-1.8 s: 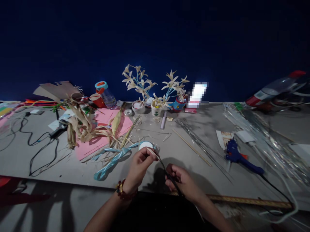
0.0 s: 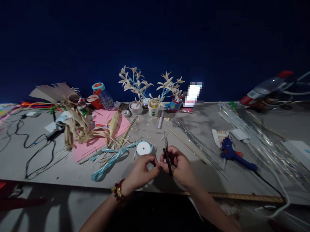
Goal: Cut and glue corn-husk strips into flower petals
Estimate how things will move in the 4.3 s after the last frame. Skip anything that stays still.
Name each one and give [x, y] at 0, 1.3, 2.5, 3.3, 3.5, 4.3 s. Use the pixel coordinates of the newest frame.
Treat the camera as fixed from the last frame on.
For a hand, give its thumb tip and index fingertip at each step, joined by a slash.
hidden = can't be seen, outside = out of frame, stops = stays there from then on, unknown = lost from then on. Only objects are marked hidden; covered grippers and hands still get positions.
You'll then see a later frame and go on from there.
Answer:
black-handled scissors: [167, 155] [176, 153] [167, 174] [168, 175] stops
small corn-husk strip: [159, 164] [159, 159] [153, 155] stops
left hand: [159, 166]/[158, 170] [161, 161]/[160, 163] [156, 156]/[156, 161] [157, 158]/[155, 163] stops
right hand: [157, 163]/[164, 157] [162, 162]/[170, 157] [166, 183]/[168, 180] [164, 186]/[174, 182] [164, 186]/[175, 183] [165, 187]/[177, 182]

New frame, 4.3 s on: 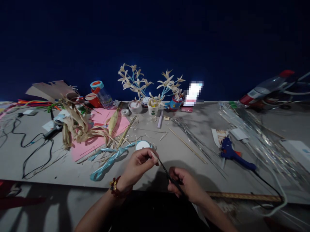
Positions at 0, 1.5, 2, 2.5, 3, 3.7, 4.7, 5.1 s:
black-handled scissors: [169, 176] [170, 176] [170, 176] [179, 159] [171, 158] [178, 154] [170, 173] [170, 175]
small corn-husk strip: [154, 156] [155, 158] [156, 158] [161, 165] [161, 163] [162, 164] [155, 156] [155, 157]
left hand: [159, 159]/[155, 163] [160, 161]/[155, 165] [160, 162]/[155, 166] [161, 166]/[159, 170] [158, 167]/[161, 170] [160, 161]/[158, 165] [159, 159]/[156, 162] [159, 160]/[155, 161]
right hand: [164, 187]/[176, 182] [163, 187]/[177, 182] [164, 188]/[176, 183] [164, 168]/[168, 160] [160, 165]/[165, 159] [164, 164]/[170, 156] [168, 186]/[173, 179] [167, 186]/[176, 181]

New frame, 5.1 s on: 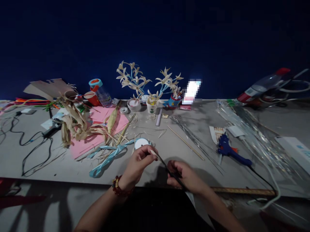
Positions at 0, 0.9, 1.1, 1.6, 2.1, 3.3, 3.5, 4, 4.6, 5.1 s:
left hand: [157, 156]/[154, 157] [157, 156]/[153, 157] [157, 156]/[153, 158] [158, 156]/[154, 158] [158, 155]/[153, 158] [161, 159]/[155, 161] [160, 159]/[156, 161] [160, 158]/[158, 160] stops

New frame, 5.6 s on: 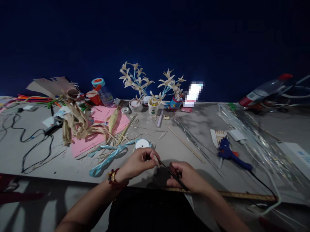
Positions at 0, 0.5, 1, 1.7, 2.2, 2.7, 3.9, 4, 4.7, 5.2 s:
black-handled scissors: [172, 173] [172, 172] [164, 169] [164, 165] [177, 163] [174, 160] [173, 165] stops
small corn-husk strip: [156, 160] [157, 161] [153, 150] [154, 149] [155, 153] [156, 157] [156, 156] [159, 156] [160, 158] [164, 157]
left hand: [160, 162]/[159, 163] [161, 162]/[160, 163] [154, 150]/[152, 153] [157, 149]/[153, 153] [156, 151]/[153, 154] [156, 157]/[154, 159] [158, 156]/[155, 160] [157, 155]/[157, 157] [157, 157]/[157, 163] [162, 157]/[164, 162]
right hand: [164, 183]/[177, 177] [163, 180]/[178, 176] [162, 178]/[163, 176] [156, 174]/[164, 174] [178, 168]/[183, 165] [185, 167]/[182, 161] [164, 163]/[158, 162] [165, 159]/[161, 161] [163, 159]/[162, 164] [167, 157]/[167, 163]

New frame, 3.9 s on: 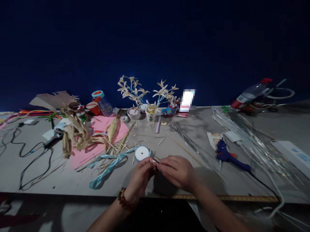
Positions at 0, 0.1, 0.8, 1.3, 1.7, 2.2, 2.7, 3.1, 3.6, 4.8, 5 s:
small corn-husk strip: [155, 162] [158, 163] [159, 164] [163, 163] [162, 162] [161, 162] [164, 162] [165, 161] [166, 161] stops
left hand: [157, 163]/[155, 167] [156, 162]/[156, 163] [156, 164]/[156, 169] [161, 163]/[163, 167] [155, 164]/[160, 164] [155, 164]/[160, 163] [159, 163]/[161, 164] [156, 161]/[158, 166] [158, 161]/[160, 165] [160, 164]/[162, 169] [160, 164]/[162, 170]
right hand: [163, 169]/[157, 168] [164, 165]/[160, 167] [162, 165]/[161, 170] [165, 163]/[165, 169] [167, 163]/[166, 169] [168, 163]/[167, 169] [169, 161]/[168, 167] [172, 161]/[171, 165] [172, 161]/[172, 165] [177, 159]/[175, 161] [174, 162]/[172, 160]

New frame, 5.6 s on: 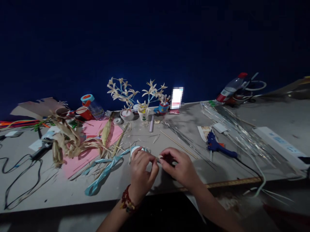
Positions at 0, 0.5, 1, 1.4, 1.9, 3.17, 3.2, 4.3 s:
right hand: [164, 158]/[163, 158] [163, 157]/[163, 161] [166, 157]/[164, 162] [165, 158]/[163, 160] [172, 154]/[170, 155] [167, 157]/[165, 161] [167, 156]/[166, 161] [163, 157]/[162, 161]

